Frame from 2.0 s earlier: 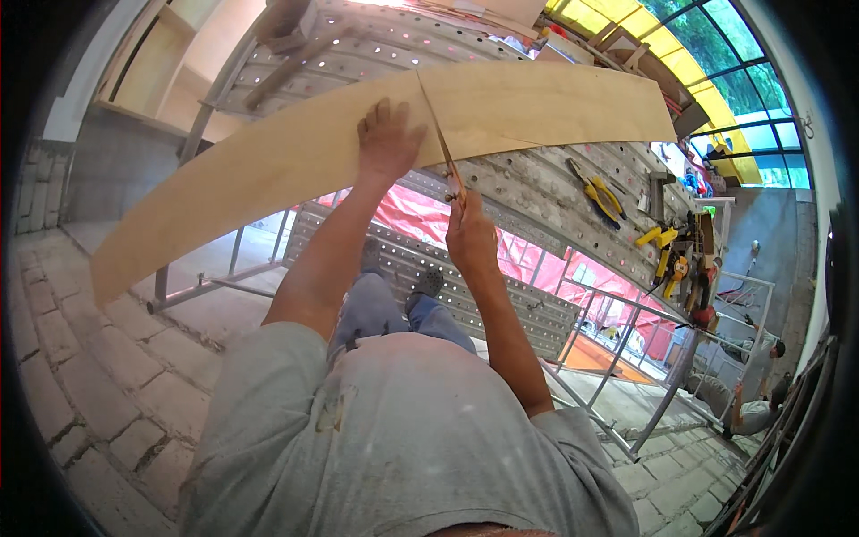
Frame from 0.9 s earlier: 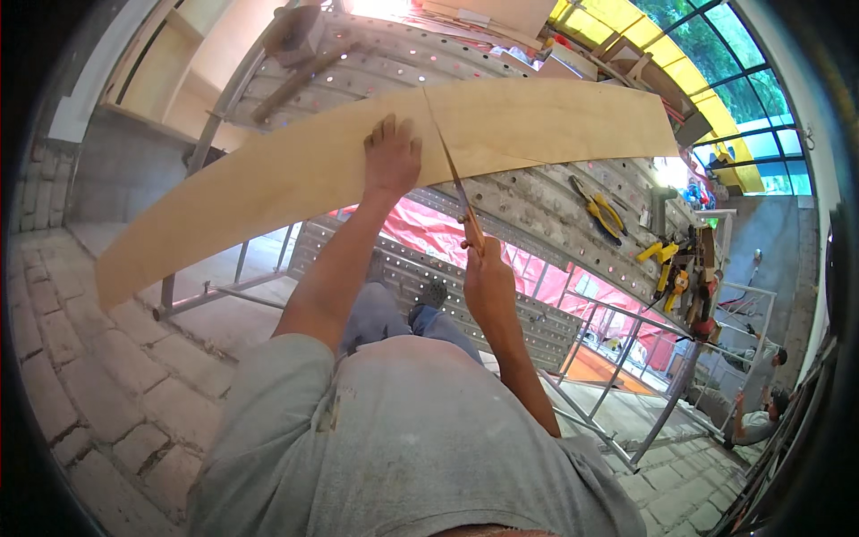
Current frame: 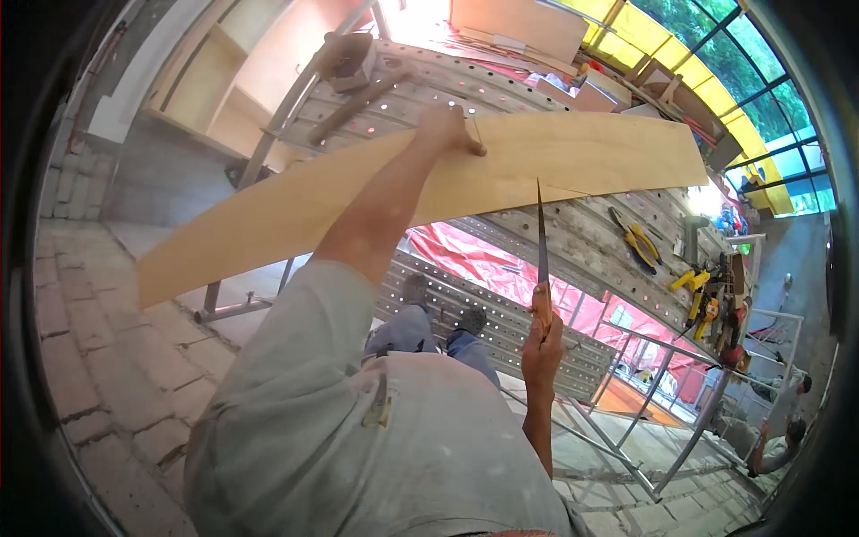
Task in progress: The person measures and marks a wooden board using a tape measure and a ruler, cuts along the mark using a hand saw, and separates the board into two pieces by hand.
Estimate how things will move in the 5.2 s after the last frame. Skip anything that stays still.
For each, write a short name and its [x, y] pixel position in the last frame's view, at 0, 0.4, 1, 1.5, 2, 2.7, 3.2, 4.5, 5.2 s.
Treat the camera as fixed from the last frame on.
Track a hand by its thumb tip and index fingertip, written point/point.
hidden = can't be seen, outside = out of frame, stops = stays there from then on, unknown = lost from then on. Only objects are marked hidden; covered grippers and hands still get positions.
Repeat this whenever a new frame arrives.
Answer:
long plywood board: [365, 175] [418, 165] [436, 176] [450, 180] [363, 155] [359, 162] [355, 169] [359, 183] [376, 175]
hand saw with wooden handle: [544, 266] [530, 257] [542, 244] [532, 180] [514, 166] [523, 186] [513, 188] [507, 161] [506, 158]
left hand: [479, 158]/[453, 116] [480, 131]/[448, 102] [489, 109]/[466, 103] [477, 147]/[461, 122] [470, 133]/[453, 102] [474, 131]/[459, 101] [475, 138]/[460, 112] [518, 127]/[485, 101] [482, 146]/[468, 113]
right hand: [540, 320]/[544, 311] [528, 313]/[535, 301] [547, 309]/[559, 285] [542, 252]/[552, 227] [526, 224]/[533, 205] [533, 252]/[539, 239] [524, 243]/[530, 232] [511, 206]/[519, 185] [516, 208]/[523, 193]

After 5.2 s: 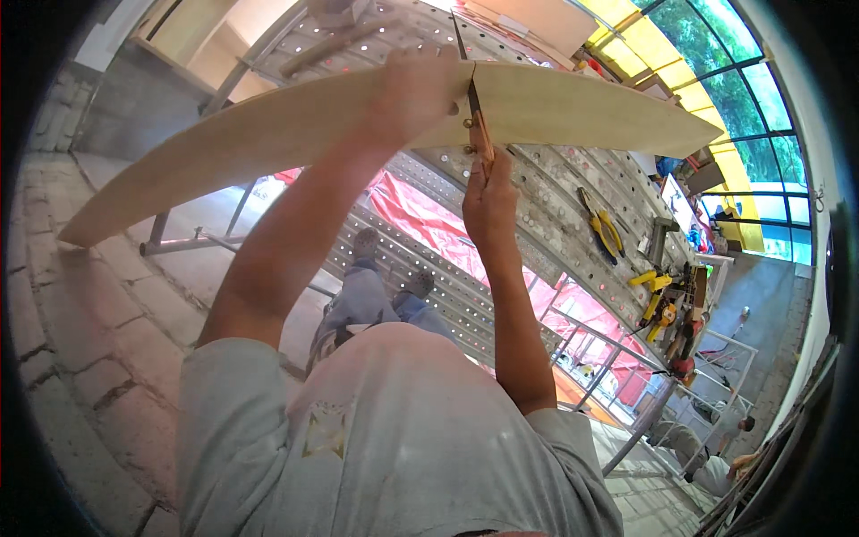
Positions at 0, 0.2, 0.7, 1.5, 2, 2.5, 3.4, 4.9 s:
long plywood board: [336, 113] [335, 109] [323, 102] [331, 97] [329, 99] [330, 89] [325, 95] [331, 98]
hand saw with wooden handle: [476, 113] [469, 96] [489, 152] [479, 145] [478, 155] [473, 196] [480, 166] [471, 123]
left hand: [454, 98]/[445, 63] [439, 94]/[437, 55] [435, 91]/[429, 43] [438, 87]/[434, 40] [437, 91]/[432, 42] [437, 85]/[430, 39] [437, 89]/[430, 40] [444, 91]/[438, 46]
right hand: [478, 165]/[489, 152] [477, 142]/[487, 135] [501, 204]/[510, 186] [478, 202]/[487, 187] [477, 212]/[486, 199] [469, 244]/[477, 228] [478, 230]/[485, 213] [470, 181]/[481, 170]

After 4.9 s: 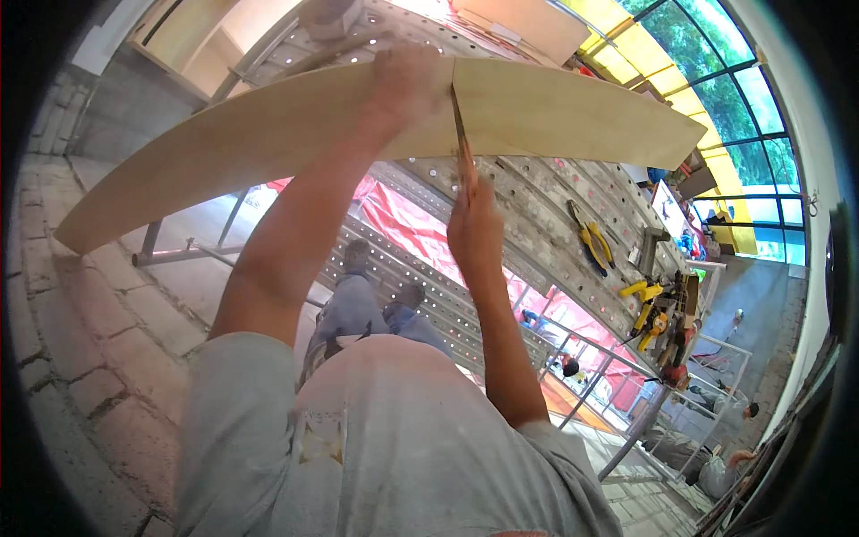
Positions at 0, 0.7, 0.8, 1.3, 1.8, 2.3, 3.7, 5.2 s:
hand saw with wooden handle: [462, 137] [461, 116] [462, 117] [463, 118] [462, 122] [459, 127] stops
right hand: [460, 195]/[471, 184] [462, 151]/[469, 147] [464, 169]/[473, 163] [464, 174]/[473, 166] [463, 176]/[472, 172] [461, 190]/[471, 186] [464, 177]/[472, 173] [462, 179]/[471, 173]

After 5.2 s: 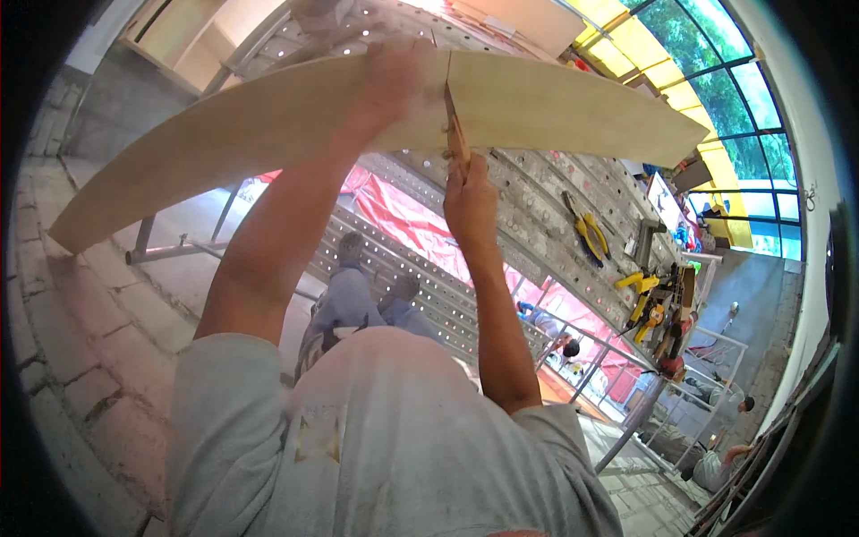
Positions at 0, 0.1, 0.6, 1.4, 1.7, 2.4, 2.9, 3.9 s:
hand saw with wooden handle: [454, 122] [455, 147] [456, 168] [451, 122] [466, 187] [448, 130] [454, 129] [467, 181]
right hand: [455, 172]/[465, 166] [463, 200]/[469, 193] [460, 213]/[464, 208] [451, 157]/[465, 145] [465, 233]/[474, 224] [445, 174]/[455, 167] [451, 178]/[458, 171] [470, 235]/[477, 230]

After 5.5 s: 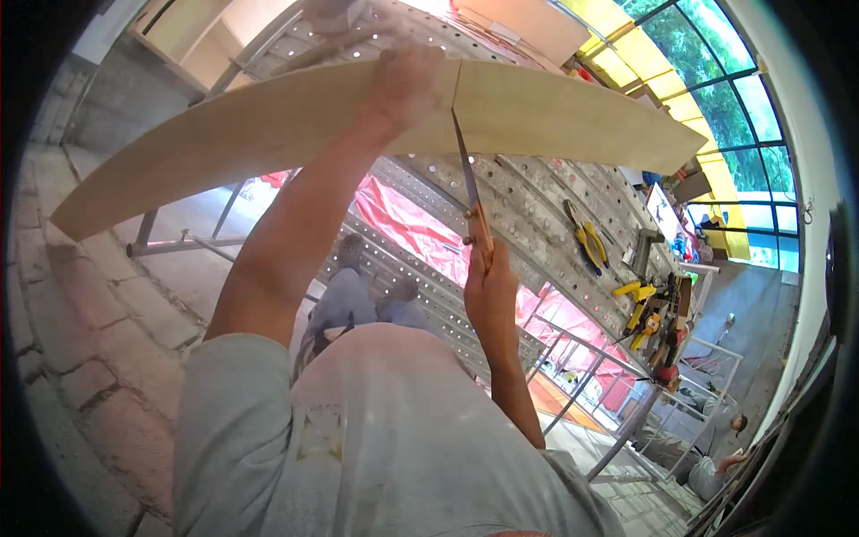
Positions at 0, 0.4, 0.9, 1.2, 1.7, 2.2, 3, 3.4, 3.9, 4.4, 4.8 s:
long plywood board: [319, 109] [323, 108] [327, 107] [321, 111] [321, 111] [317, 113] [325, 110] [327, 111] [322, 111] [323, 112] [293, 121]
hand saw with wooden handle: [472, 192] [463, 143] [464, 128] [466, 177] [465, 200] [462, 177] [466, 165] [455, 142] [471, 198] [455, 140] [458, 149]
left hand: [438, 95]/[438, 55] [441, 105]/[443, 63] [443, 95]/[444, 58] [439, 98]/[438, 58] [437, 96]/[434, 55] [435, 102]/[435, 63] [443, 98]/[444, 65] [443, 102]/[441, 62] [438, 101]/[437, 63] [441, 101]/[443, 62] [474, 106]/[467, 72]
right hand: [473, 239]/[480, 240] [465, 195]/[471, 192] [462, 163]/[472, 153] [464, 215]/[473, 210] [464, 246]/[470, 225] [464, 217]/[472, 218] [471, 228]/[478, 225] [451, 178]/[459, 169] [477, 253]/[483, 244] [453, 175]/[465, 168] [452, 181]/[461, 176]

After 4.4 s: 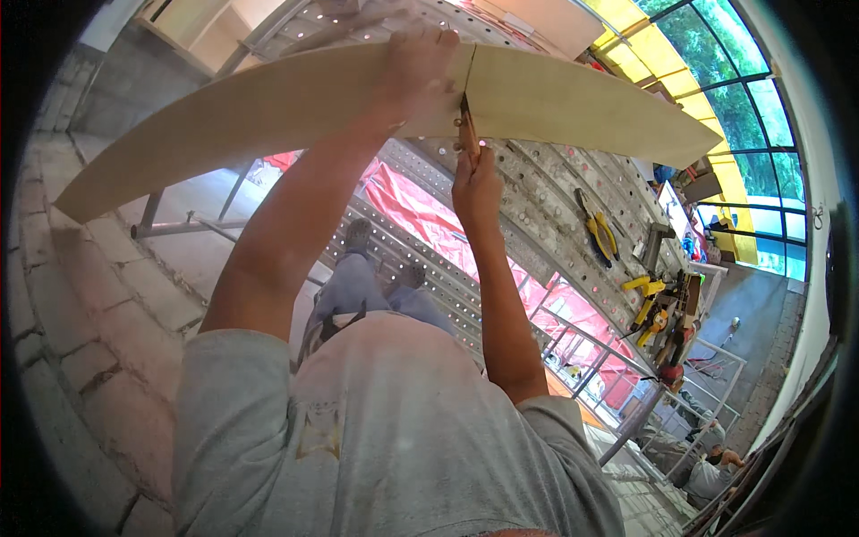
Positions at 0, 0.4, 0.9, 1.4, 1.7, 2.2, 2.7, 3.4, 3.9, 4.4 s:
long plywood board: [333, 91] [302, 100] [314, 106] [306, 116] [286, 94] [311, 84] [314, 74] [316, 69] stops
hand saw with wooden handle: [467, 122] [470, 131] [474, 130] [475, 142] [445, 114] [438, 116] [441, 107] [440, 103] [442, 136] [478, 154]
left hand: [454, 82]/[455, 43] [486, 89]/[480, 55] [484, 87]/[483, 71] [486, 93]/[484, 82] [457, 70]/[454, 56] [447, 67]/[445, 36] [443, 62]/[441, 26] stops
right hand: [464, 157]/[476, 151] [463, 163]/[473, 159] [468, 176]/[478, 166] [466, 182]/[477, 169] [442, 155]/[456, 144] [434, 151]/[446, 139] [437, 139]/[450, 129] [436, 136]/[449, 125] [442, 198]/[454, 184] [469, 225]/[476, 223]

